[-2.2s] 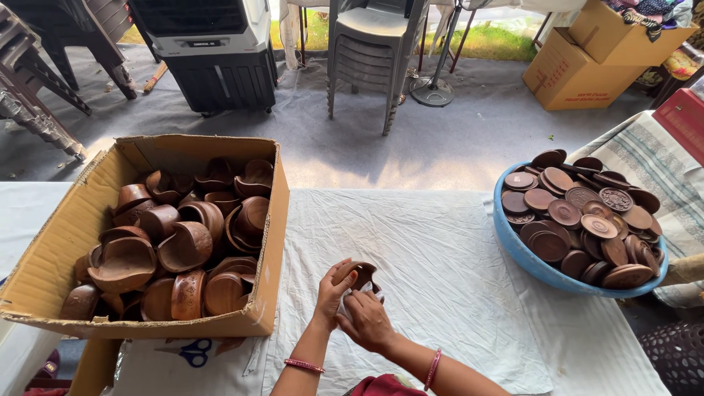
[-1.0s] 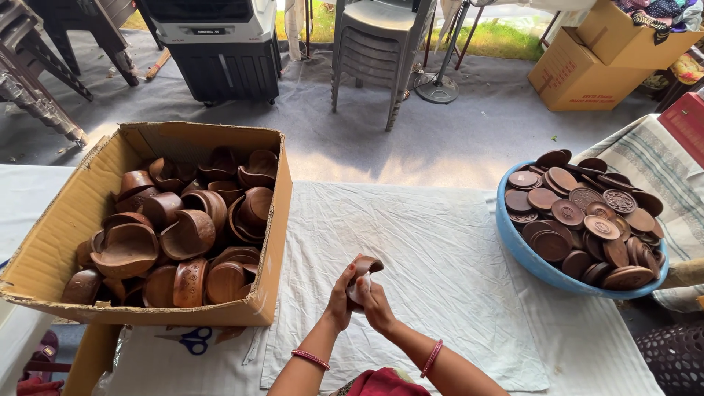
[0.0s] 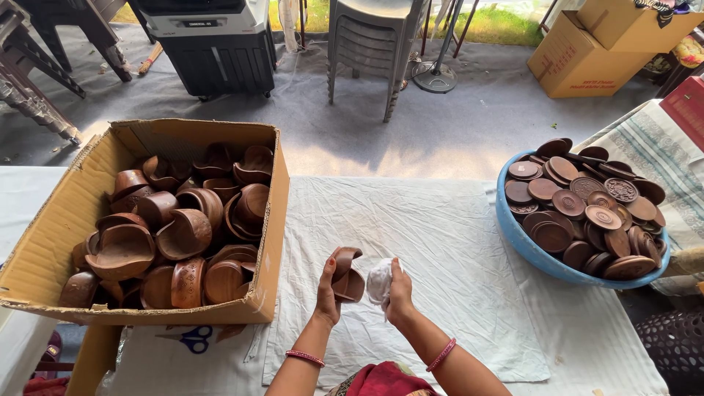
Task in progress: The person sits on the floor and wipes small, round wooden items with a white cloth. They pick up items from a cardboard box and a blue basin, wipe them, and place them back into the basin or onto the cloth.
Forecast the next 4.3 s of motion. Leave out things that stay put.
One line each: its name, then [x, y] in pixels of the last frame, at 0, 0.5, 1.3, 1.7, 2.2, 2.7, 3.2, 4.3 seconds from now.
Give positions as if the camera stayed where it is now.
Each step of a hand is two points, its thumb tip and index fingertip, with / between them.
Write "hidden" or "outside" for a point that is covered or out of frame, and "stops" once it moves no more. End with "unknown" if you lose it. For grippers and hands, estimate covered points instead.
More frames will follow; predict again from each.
curved wooden coaster holder: [347, 275] [351, 275] [350, 282] [366, 288] [368, 283] [371, 282] [358, 280] [366, 267]
white wiping cloth: [380, 282] [363, 274] [380, 268] [374, 268] [400, 275] [380, 268] [375, 268] [381, 275]
left hand: [332, 261]/[346, 252] [332, 259]/[365, 258] [329, 260]/[347, 258] [354, 260]/[367, 273] [344, 263]/[354, 263] [354, 257]/[370, 263] [329, 256]/[364, 261] [343, 258]/[362, 255]
right hand: [393, 259]/[378, 266] [345, 320]/[350, 281] [366, 279]/[376, 267] [366, 259]/[368, 253] [402, 247]/[398, 254] [375, 246]/[370, 250] [358, 286]/[354, 266] [384, 276]/[378, 268]

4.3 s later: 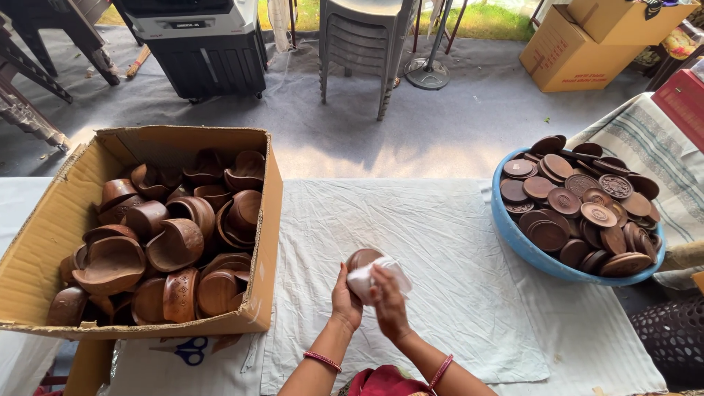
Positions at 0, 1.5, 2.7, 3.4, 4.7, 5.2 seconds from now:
curved wooden coaster holder: [364, 272] [364, 275] [362, 282] [364, 289] [370, 290] [354, 280]
white wiping cloth: [380, 279] [377, 281] [366, 274] [383, 311] [375, 281] [359, 290]
left hand: [341, 263]/[360, 259] [332, 265]/[362, 262] [331, 264]/[359, 262] [334, 269]/[355, 267] [362, 276]/[367, 263] [333, 265]/[356, 262]
right hand: [382, 281]/[377, 273] [355, 299]/[351, 279] [359, 287]/[358, 273] [401, 259]/[382, 267] [382, 273]/[371, 273] [353, 303]/[357, 293]

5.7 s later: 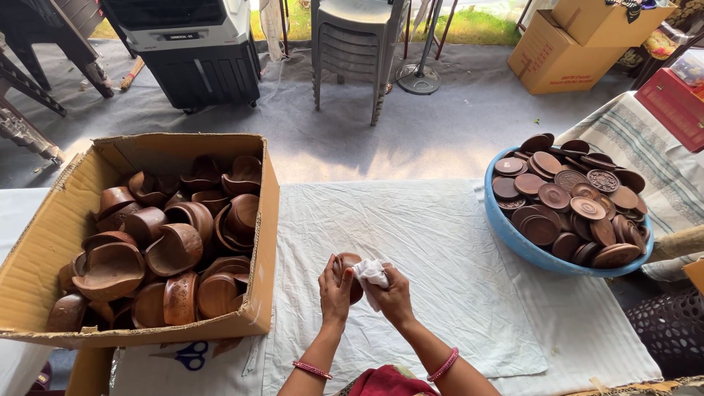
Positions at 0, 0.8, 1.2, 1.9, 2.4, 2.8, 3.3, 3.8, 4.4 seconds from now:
curved wooden coaster holder: [348, 277] [353, 282] [364, 284] [369, 287] [361, 285] [362, 285] [360, 284] [362, 285] [365, 288]
white wiping cloth: [371, 276] [377, 281] [390, 274] [373, 265] [381, 282] [413, 272] [373, 290] [386, 285] [383, 287]
left hand: [347, 268]/[334, 254] [375, 302]/[335, 263] [384, 309]/[344, 259] [386, 313]/[353, 259] [383, 308]/[340, 260] [382, 312]/[346, 261] [382, 308]/[344, 261] [380, 312]/[345, 261] [382, 317]/[354, 261]
right hand: [367, 277]/[370, 270] [376, 285]/[376, 274] [399, 269]/[393, 260] [368, 268]/[373, 258] [377, 283]/[381, 276] [404, 264]/[410, 259] [378, 292]/[378, 279] [379, 282]/[379, 277] [381, 282]/[379, 276]

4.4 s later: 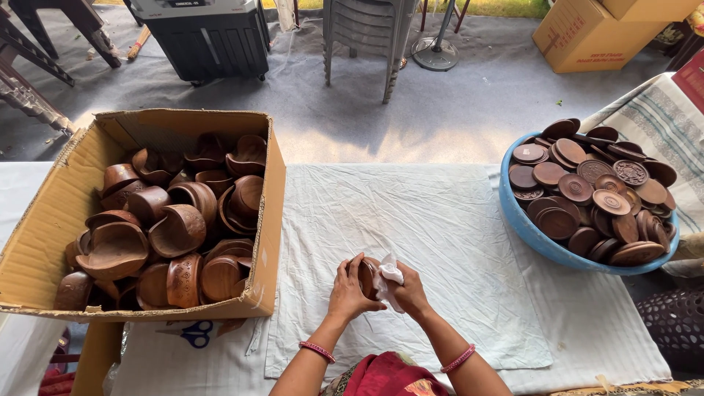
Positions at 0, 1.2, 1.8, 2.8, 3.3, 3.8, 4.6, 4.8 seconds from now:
curved wooden coaster holder: [368, 278] [361, 269] [374, 272] [357, 263] [349, 264] stops
white wiping cloth: [387, 278] [380, 273] [399, 280] [420, 256] [402, 225] [402, 264] [372, 267] [374, 265]
left hand: [384, 309]/[358, 251] [349, 258]/[375, 246] [344, 260]/[357, 251] [389, 291]/[387, 263] [398, 266]/[436, 277] [382, 237]/[405, 239] [384, 261]/[371, 259] [385, 259]/[372, 257]
right hand: [385, 273]/[384, 267] [364, 291]/[368, 280] [394, 257]/[394, 250] [456, 236]/[434, 230] [402, 215]/[400, 213] [404, 273]/[406, 238] [582, 185]/[604, 159] [575, 183]/[586, 166]

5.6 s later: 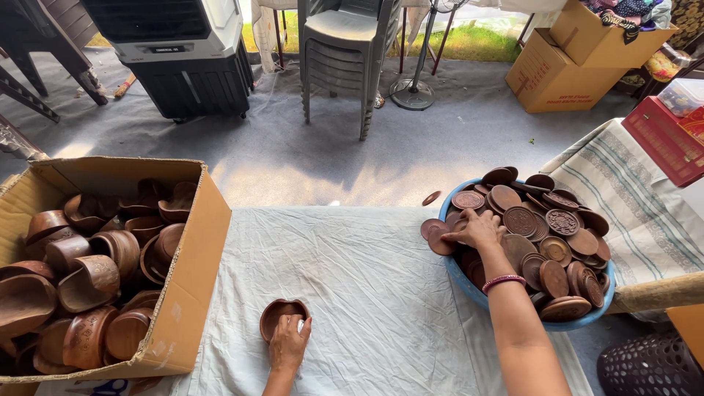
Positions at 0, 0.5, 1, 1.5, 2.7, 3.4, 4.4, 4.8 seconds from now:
plain reddish wooden coaster: [431, 229] [398, 260] [395, 262] [404, 287] stops
dark ringed wooden coaster: hidden [430, 243] [427, 244] [432, 275] stops
plain brown wooden coaster: hidden [452, 348] [444, 376] stops
carved wooden coaster: hidden [460, 218] [460, 218] [450, 215] [408, 311] stops
right hand: [442, 236]/[466, 211] [442, 313]/[440, 295] [393, 267]/[398, 242] [433, 234]/[439, 215] [453, 260]/[473, 233] [515, 219]/[557, 200] [526, 278]/[554, 263] [534, 272]/[559, 262]

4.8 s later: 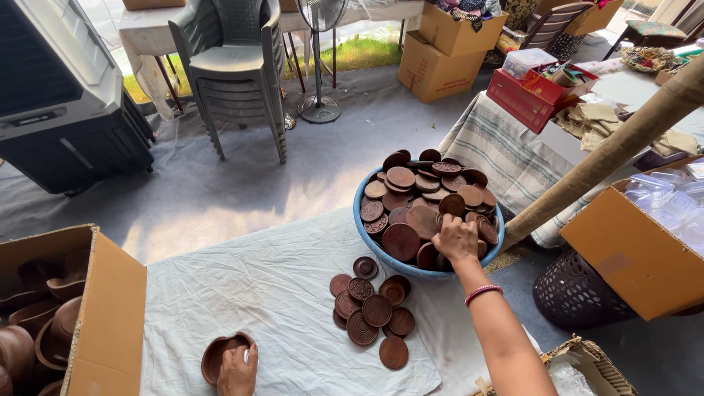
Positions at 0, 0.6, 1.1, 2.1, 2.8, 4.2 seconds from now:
curved wooden coaster holder: [228, 358] [228, 358] [228, 358] [228, 358] [226, 368] [206, 355]
white wiping cloth: [245, 355] [248, 350] [247, 354] [245, 350] [260, 384] [202, 357]
bunch of wooden coasters: hidden [481, 217] [478, 217] [461, 219] [309, 299] [309, 299]
left hand: [256, 346]/[248, 347] [257, 342]/[249, 343] [258, 344]/[248, 345] [254, 342]/[247, 344] [240, 344]/[235, 340] [158, 363]/[194, 347]
right hand: [434, 234]/[450, 221] [396, 256]/[399, 239] [465, 225]/[486, 206] [448, 232]/[467, 215] [254, 372]/[257, 346] outside/[180, 367]

